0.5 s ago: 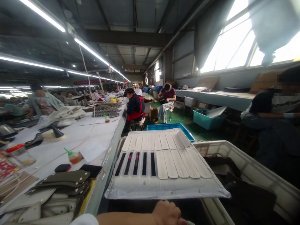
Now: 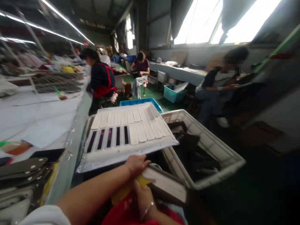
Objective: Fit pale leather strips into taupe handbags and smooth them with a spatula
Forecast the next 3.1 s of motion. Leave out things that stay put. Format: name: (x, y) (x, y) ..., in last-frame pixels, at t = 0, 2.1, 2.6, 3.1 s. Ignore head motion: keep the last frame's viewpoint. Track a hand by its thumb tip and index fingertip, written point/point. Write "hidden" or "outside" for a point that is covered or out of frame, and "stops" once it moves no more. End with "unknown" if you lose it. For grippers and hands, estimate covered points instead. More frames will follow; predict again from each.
yellow plastic spatula: hidden (137, 146) (149, 147) (151, 145)
taupe handbag: (164, 186) (154, 183) (150, 184) (150, 182)
left hand: (151, 163)/(147, 164) (136, 166)/(140, 163) (135, 165)/(141, 162) (131, 159)/(138, 160)

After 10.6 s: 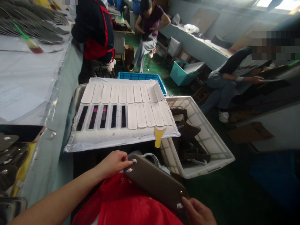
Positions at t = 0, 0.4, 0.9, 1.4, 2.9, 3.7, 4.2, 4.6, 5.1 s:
taupe base panel with metal studs: (155, 182) (154, 182) (156, 182) (155, 180) (156, 182) (151, 183) (154, 185) (158, 187) (157, 188)
left hand: (133, 162)/(125, 167) (133, 162)/(124, 165) (134, 162)/(129, 163) (136, 157)/(129, 162) (136, 161)/(131, 157) (161, 205)/(170, 180) (171, 211)/(178, 187) (180, 217)/(184, 192) (181, 217)/(185, 194)

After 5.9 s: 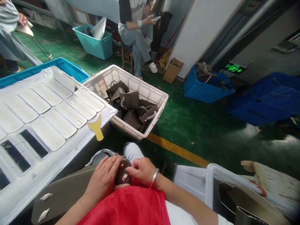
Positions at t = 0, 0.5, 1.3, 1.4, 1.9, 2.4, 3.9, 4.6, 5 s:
taupe handbag: (82, 190) (81, 193) (82, 191) (83, 190) (81, 188) (91, 182) outside (65, 196) (78, 187)
taupe base panel with metal studs: (81, 187) (80, 190) (81, 189) (82, 188) (80, 186) (90, 179) outside (60, 195) (75, 186)
left hand: (124, 179)/(121, 159) (122, 184)/(122, 159) (125, 183)/(125, 160) (125, 183)/(125, 159) (126, 178)/(123, 158) (127, 178)/(122, 156) (22, 190)/(33, 197) (14, 205)/(22, 215) (31, 201)/(36, 211)
right hand: (127, 170)/(132, 176) (125, 170)/(133, 171) (128, 168)/(133, 168) (128, 165)/(131, 163) (125, 161)/(122, 158) (117, 158)/(116, 160) unknown

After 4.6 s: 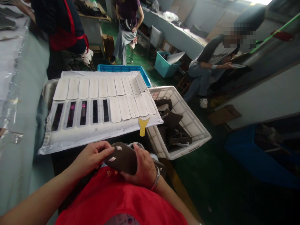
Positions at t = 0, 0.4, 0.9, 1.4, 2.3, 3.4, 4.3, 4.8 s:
taupe handbag: (134, 165) (134, 164) (133, 164) (132, 164) (132, 161) (129, 159) (125, 158) (129, 161)
taupe base panel with metal studs: (131, 162) (133, 162) (132, 162) (130, 161) (131, 159) (128, 157) (124, 156) (129, 159)
left hand: (115, 148)/(110, 156) (111, 150)/(106, 159) (111, 150)/(105, 157) (110, 149)/(104, 156) (111, 148)/(103, 153) (109, 149)/(102, 153) (108, 147)/(101, 151) (111, 149)/(102, 152)
right hand: (124, 174)/(136, 144) (117, 176)/(126, 146) (118, 170)/(123, 149) (116, 170)/(122, 149) (111, 169)/(119, 143) (103, 161)/(115, 141) (104, 160)/(110, 143) (103, 159)/(109, 143)

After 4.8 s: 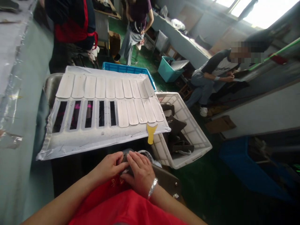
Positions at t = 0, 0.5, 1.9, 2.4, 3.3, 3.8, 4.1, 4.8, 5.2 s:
taupe handbag: (150, 178) (146, 184) (154, 186) (150, 186) (151, 184) (150, 185) (150, 187) (152, 187) (154, 188)
taupe base panel with metal studs: (150, 176) (146, 180) (154, 182) (150, 182) (151, 181) (151, 182) (151, 183) (153, 183) (155, 185)
left hand: (129, 163)/(118, 166) (127, 166)/(119, 164) (152, 200)/(158, 172) (150, 200)/(156, 170) (159, 198)/(166, 178) (161, 199)/(165, 178) (160, 203)/(164, 178) (150, 197)/(159, 172) (151, 198)/(158, 173)
right hand: (121, 175)/(126, 155) (163, 209)/(170, 175) (165, 207)/(168, 176) (185, 196)/(184, 201) (181, 194)/(186, 204) (185, 194)/(187, 207) (183, 202)/(183, 212) (158, 205)/(164, 175) (160, 206)/(166, 176)

